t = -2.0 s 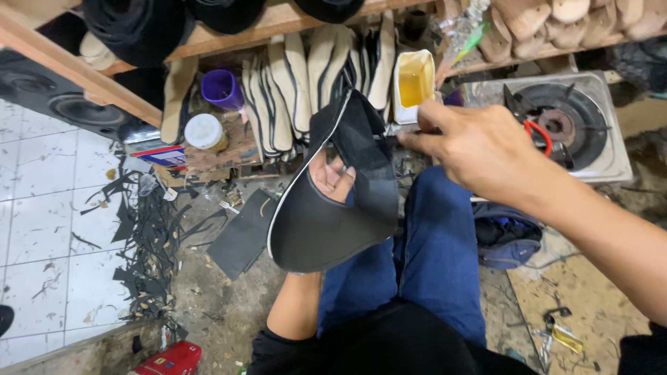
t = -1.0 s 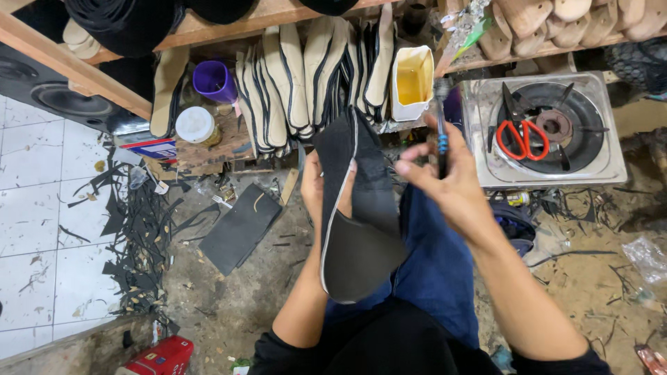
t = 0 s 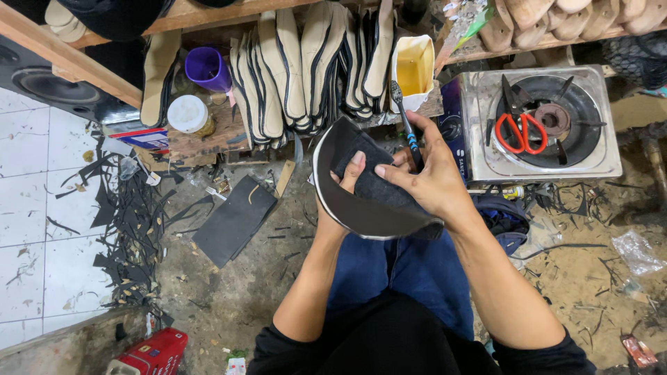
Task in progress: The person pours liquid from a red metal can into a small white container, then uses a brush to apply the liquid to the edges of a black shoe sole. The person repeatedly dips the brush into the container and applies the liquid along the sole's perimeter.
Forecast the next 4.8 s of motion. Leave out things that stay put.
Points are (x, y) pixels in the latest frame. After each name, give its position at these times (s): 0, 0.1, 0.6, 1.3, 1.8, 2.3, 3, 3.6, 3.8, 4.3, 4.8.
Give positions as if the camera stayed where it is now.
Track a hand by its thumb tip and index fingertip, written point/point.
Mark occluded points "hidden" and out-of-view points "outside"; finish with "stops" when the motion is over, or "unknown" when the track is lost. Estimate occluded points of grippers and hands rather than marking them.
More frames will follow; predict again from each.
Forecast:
black shoe upper: (373, 190) (364, 206) (364, 219) (420, 177) (534, 203) (526, 196) (520, 195) (516, 196) (516, 195) (517, 197) (519, 227)
black and blue toothbrush: (407, 128) (408, 124) (389, 132) (460, 92) (605, 141) (587, 146) (570, 140) (564, 140) (563, 139) (564, 142) (599, 155)
small round glue jar: (195, 121) (195, 121) (195, 121) (195, 121) (193, 123) (198, 118) (195, 120) (190, 121) (189, 120) (189, 119) (385, 128)
round white lid: (187, 114) (187, 114) (187, 114) (187, 114) (194, 111) (196, 108) (213, 107) (213, 116) stops
left hand: (361, 155)/(356, 141) (363, 156)/(364, 148) (357, 171)/(357, 168) (224, 128)/(183, 121) (212, 118)/(173, 114) (218, 120)/(179, 102) (221, 129)/(163, 112) (211, 131)/(169, 112) (209, 130)/(169, 112) (212, 131)/(170, 110) (386, 156)/(377, 110)
right hand: (379, 174)/(406, 117) (378, 173)/(405, 115) (363, 174)/(388, 113) (417, 147)/(453, 88) (551, 168)/(595, 136) (536, 173)/(578, 138) (532, 166)/(567, 123) (526, 164)/(562, 118) (530, 167)/(560, 118) (525, 162)/(560, 124) (548, 187)/(594, 146)

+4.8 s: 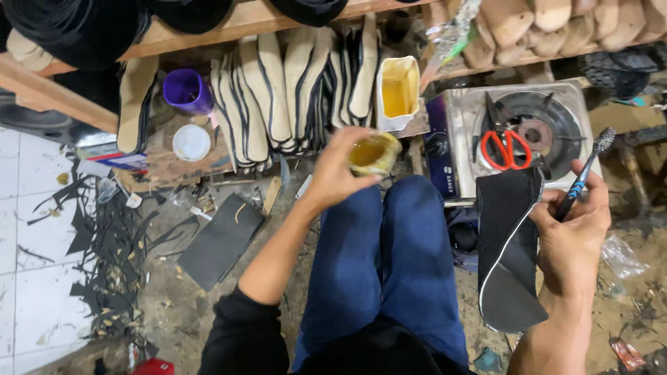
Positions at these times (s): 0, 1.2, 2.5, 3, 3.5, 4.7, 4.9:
black shoe upper: (509, 248) (549, 291) (409, 265) (405, 233) (329, 245) (309, 128) (321, 103)
black and blue toothbrush: (583, 177) (653, 234) (501, 172) (492, 145) (407, 73) (448, 75) (450, 117)
small round glue jar: (372, 155) (482, 106) stops
left hand: (374, 179)/(363, 134) (479, 131)/(476, 78) (425, 198)/(403, 206) (406, 192)/(398, 198) (360, 184)/(360, 185) (349, 154)/(357, 140) (361, 144)/(371, 131)
right hand: (535, 208)/(577, 167) (592, 250)/(646, 221) (463, 204)/(502, 153) (476, 166)/(480, 140) (420, 76)/(424, 76) (454, 93)/(455, 80) (451, 124)/(452, 106)

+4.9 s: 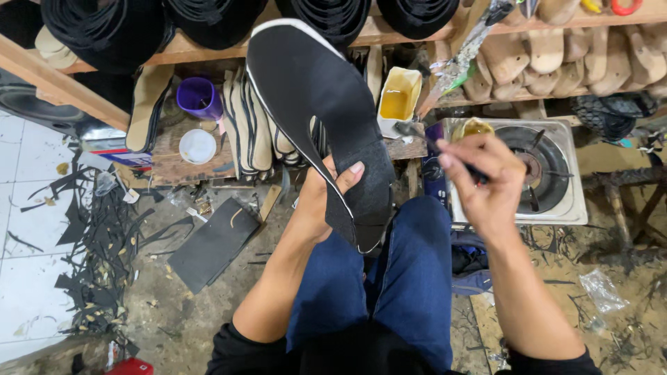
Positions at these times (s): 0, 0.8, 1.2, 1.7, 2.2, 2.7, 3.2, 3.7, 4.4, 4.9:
black shoe upper: (325, 127) (312, 145) (333, 192) (339, 215) (358, 233) (351, 225) (300, 264) (323, 217) (359, 188) (360, 202)
black and blue toothbrush: (443, 151) (432, 166) (427, 166) (422, 178) (415, 180) (414, 195) (398, 95) (429, 119) (416, 140) (424, 147)
left hand: (359, 168)/(370, 156) (356, 159)/(361, 137) (342, 152)/(340, 137) (326, 144)/(328, 138) (316, 143)/(312, 126) (302, 141)/(294, 116) (311, 171)/(296, 175) (328, 164)/(326, 147) (366, 148)/(357, 134) (360, 147)/(363, 140)
right hand: (444, 157)/(446, 141) (436, 173)/(438, 158) (434, 180)/(435, 165) (430, 185)/(430, 172) (428, 190)/(428, 176) (428, 192)/(427, 181) (413, 98)/(416, 94) (436, 113)/(442, 117) (424, 149)/(427, 133) (429, 154)/(433, 137)

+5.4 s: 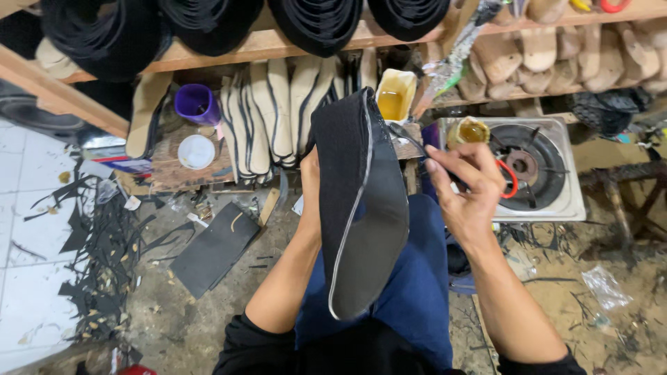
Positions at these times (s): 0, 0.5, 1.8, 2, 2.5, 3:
black shoe upper: (361, 203) (360, 200) (337, 198) (341, 191) (346, 184) (344, 183)
black and blue toothbrush: (425, 152) (418, 158) (427, 124) (429, 127) (418, 150) (418, 159)
left hand: (356, 149)/(357, 141) (343, 148)/(346, 129) (352, 174)/(340, 154) (362, 161)/(365, 152) (369, 159)/(372, 155) (352, 150)/(354, 142)
right hand: (429, 166)/(432, 149) (426, 172)/(427, 156) (434, 124)/(436, 120) (434, 141)/(435, 125) (423, 159)/(424, 142) (426, 171)/(427, 154)

